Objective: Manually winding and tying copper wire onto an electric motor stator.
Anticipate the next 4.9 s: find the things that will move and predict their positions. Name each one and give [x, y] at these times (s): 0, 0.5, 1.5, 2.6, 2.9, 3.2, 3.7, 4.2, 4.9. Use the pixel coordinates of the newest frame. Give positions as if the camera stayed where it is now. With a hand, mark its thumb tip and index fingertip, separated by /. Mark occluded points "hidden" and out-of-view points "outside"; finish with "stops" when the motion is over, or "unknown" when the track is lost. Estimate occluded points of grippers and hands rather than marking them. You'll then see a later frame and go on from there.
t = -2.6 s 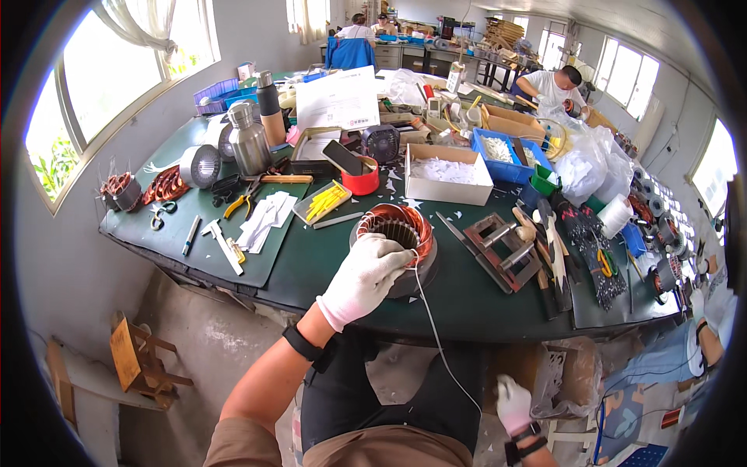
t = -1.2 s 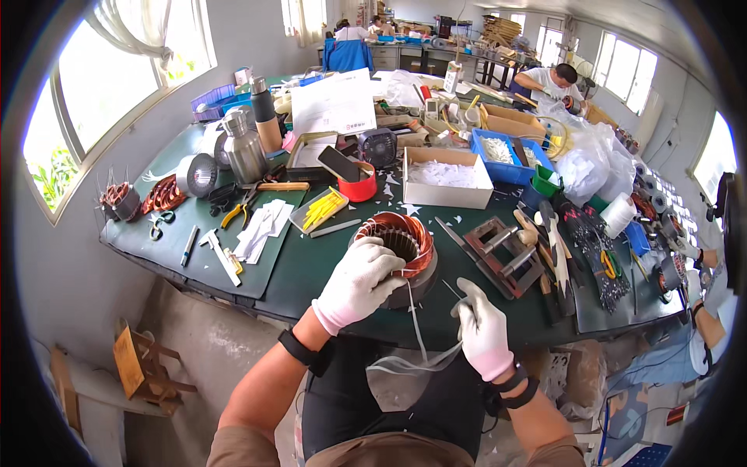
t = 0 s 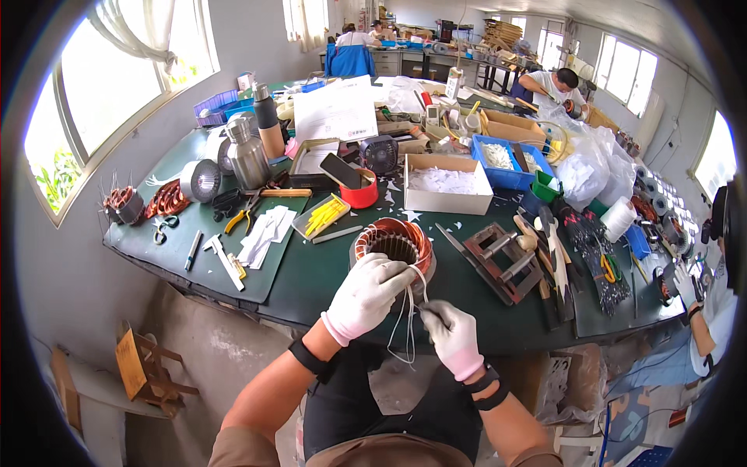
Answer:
white binding cord: [409, 321] [438, 322] [398, 329] [409, 316] [396, 341] [405, 323] [413, 304] [451, 319] [412, 324]
thin metal lacing needle: [417, 307] [484, 389] hidden [413, 291] [408, 290] hidden hidden hidden hidden
left hand: [392, 292]/[415, 270] [393, 289]/[412, 273] [395, 291]/[400, 273] [396, 286]/[399, 267] [388, 285]/[403, 255] [395, 280]/[412, 226] [389, 282]/[395, 238] [395, 278]/[406, 252] [393, 279]/[404, 262]
right hand: [430, 317]/[428, 310] [508, 387]/[498, 381] [413, 294]/[403, 314] [419, 307]/[422, 296] [407, 300]/[418, 284] [413, 279]/[409, 248] [433, 314]/[436, 295] [497, 406]/[495, 401] [413, 281]/[402, 271]

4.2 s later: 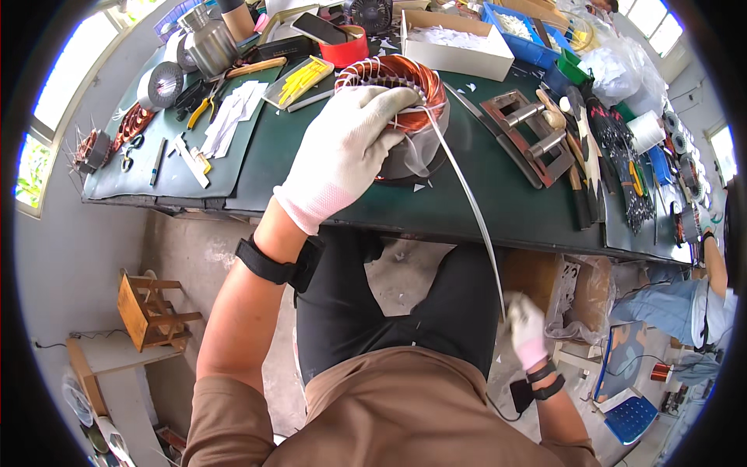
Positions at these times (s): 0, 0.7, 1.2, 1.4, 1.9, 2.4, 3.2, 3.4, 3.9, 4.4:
white binding cord: [469, 198] [425, 199] [418, 160] [421, 162] [429, 194] [412, 206] [494, 163] [470, 222] [413, 181] [422, 240]
thin metal lacing needle: hidden hidden hidden hidden [411, 148] [482, 187] [657, 338] [634, 304] [563, 227] [500, 178]
left hand: [395, 136]/[409, 97] [392, 138]/[408, 111] [409, 152]/[415, 115] [397, 143]/[404, 113] [393, 145]/[403, 113] [383, 135]/[399, 44] [399, 144]/[416, 116] [401, 144]/[416, 118] [397, 148]/[411, 122] [409, 162]/[415, 135]
right hand: [514, 314]/[512, 307] [426, 123]/[407, 110] [413, 182]/[410, 192] [403, 242]/[402, 216] [421, 178]/[422, 160] [408, 163]/[425, 83] [594, 308]/[578, 274] [508, 315]/[505, 314] [414, 222]/[391, 227] [457, 193]/[447, 205]

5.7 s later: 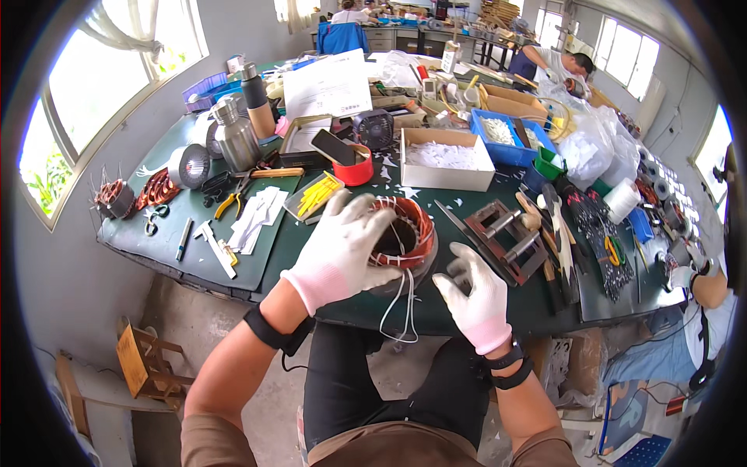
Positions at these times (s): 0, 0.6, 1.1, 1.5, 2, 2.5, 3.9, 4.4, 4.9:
white binding cord: [403, 309] [417, 296] [445, 317] [434, 327] [392, 318] [419, 315] [403, 317] [422, 296] [431, 311]
thin metal lacing needle: hidden hidden [480, 394] [468, 377] [447, 346] [415, 300] hidden hidden hidden
left hand: [386, 280]/[394, 226] [397, 276]/[411, 258] [396, 275]/[414, 258] [397, 276]/[416, 260] [390, 281]/[406, 262] [412, 285]/[419, 263] [400, 275]/[420, 224] [392, 288]/[408, 267] [395, 283]/[413, 264]
right hand: [430, 281]/[450, 242] [429, 312]/[433, 287] [509, 380]/[497, 369] [484, 346]/[478, 332] [413, 256]/[402, 271] [412, 313]/[413, 320] [423, 271]/[418, 251] [441, 317]/[450, 281] [475, 339]/[475, 346]

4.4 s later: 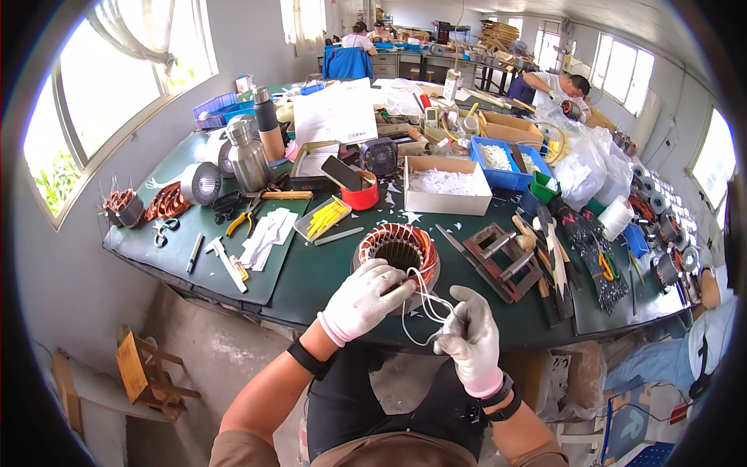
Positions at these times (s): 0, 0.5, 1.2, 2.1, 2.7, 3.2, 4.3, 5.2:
white binding cord: [424, 309] [433, 324] [418, 304] [418, 298] [417, 299] [438, 315] [416, 317] [405, 325]
right hand: [442, 328]/[449, 296] [473, 349]/[473, 356] [418, 335]/[420, 324] [415, 309]/[422, 308] [419, 315]/[427, 318] [464, 385]/[458, 375] [421, 338]/[407, 338] [426, 343]/[427, 335]

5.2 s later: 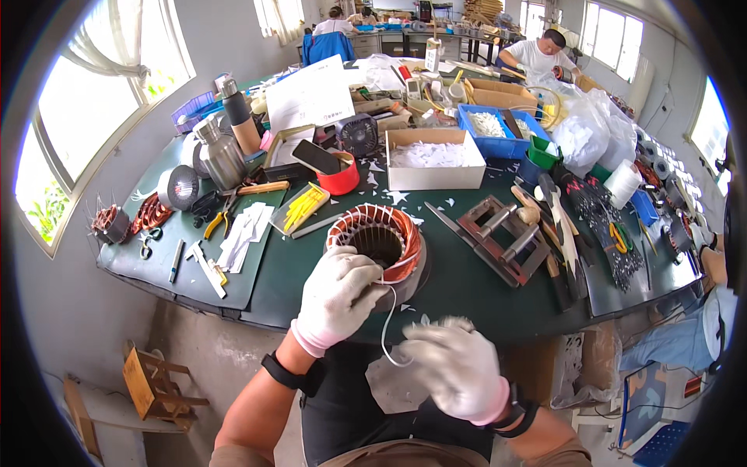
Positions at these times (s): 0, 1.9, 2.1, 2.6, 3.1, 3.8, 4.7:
white binding cord: [388, 327] [421, 314] [431, 329] [403, 325] [397, 315] [407, 311] [395, 307]
left hand: [382, 289]/[380, 273] [377, 288]/[379, 254] [379, 289]/[382, 264] [378, 292]/[380, 266] [389, 295]/[386, 263] [377, 283]/[379, 266] [378, 286]/[393, 247]
right hand: [412, 349]/[413, 339] [496, 392]/[484, 390] [484, 403]/[479, 404] [399, 333]/[377, 333] [412, 315]/[409, 328] [418, 311]/[417, 298] [435, 287]/[430, 284]

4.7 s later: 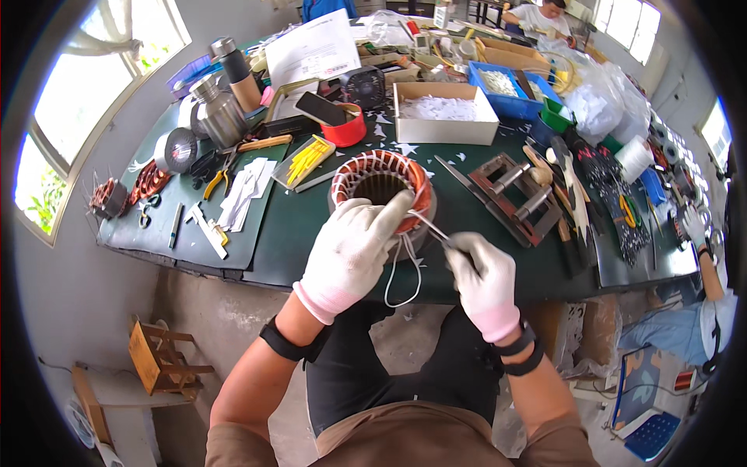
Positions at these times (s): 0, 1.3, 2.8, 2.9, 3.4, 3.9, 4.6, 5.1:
white binding cord: [406, 263] [432, 294] [423, 307] [424, 313] [411, 285] [413, 244] [443, 272] [401, 273]
thin metal lacing needle: [439, 237] hidden hidden [452, 246] [399, 242] [432, 235] hidden hidden
left hand: [388, 240]/[406, 197] [389, 239]/[397, 220] [386, 242]/[387, 220] [384, 242]/[385, 220] [382, 238]/[397, 202] [383, 242]/[401, 192] [386, 243]/[400, 224] [383, 246]/[402, 225]
right hand: [448, 242]/[443, 239] [502, 355]/[480, 350] [443, 305]/[435, 283] [462, 269]/[459, 239] [403, 253]/[411, 236] [447, 240]/[442, 235] [497, 346]/[475, 332] [410, 287]/[387, 294]

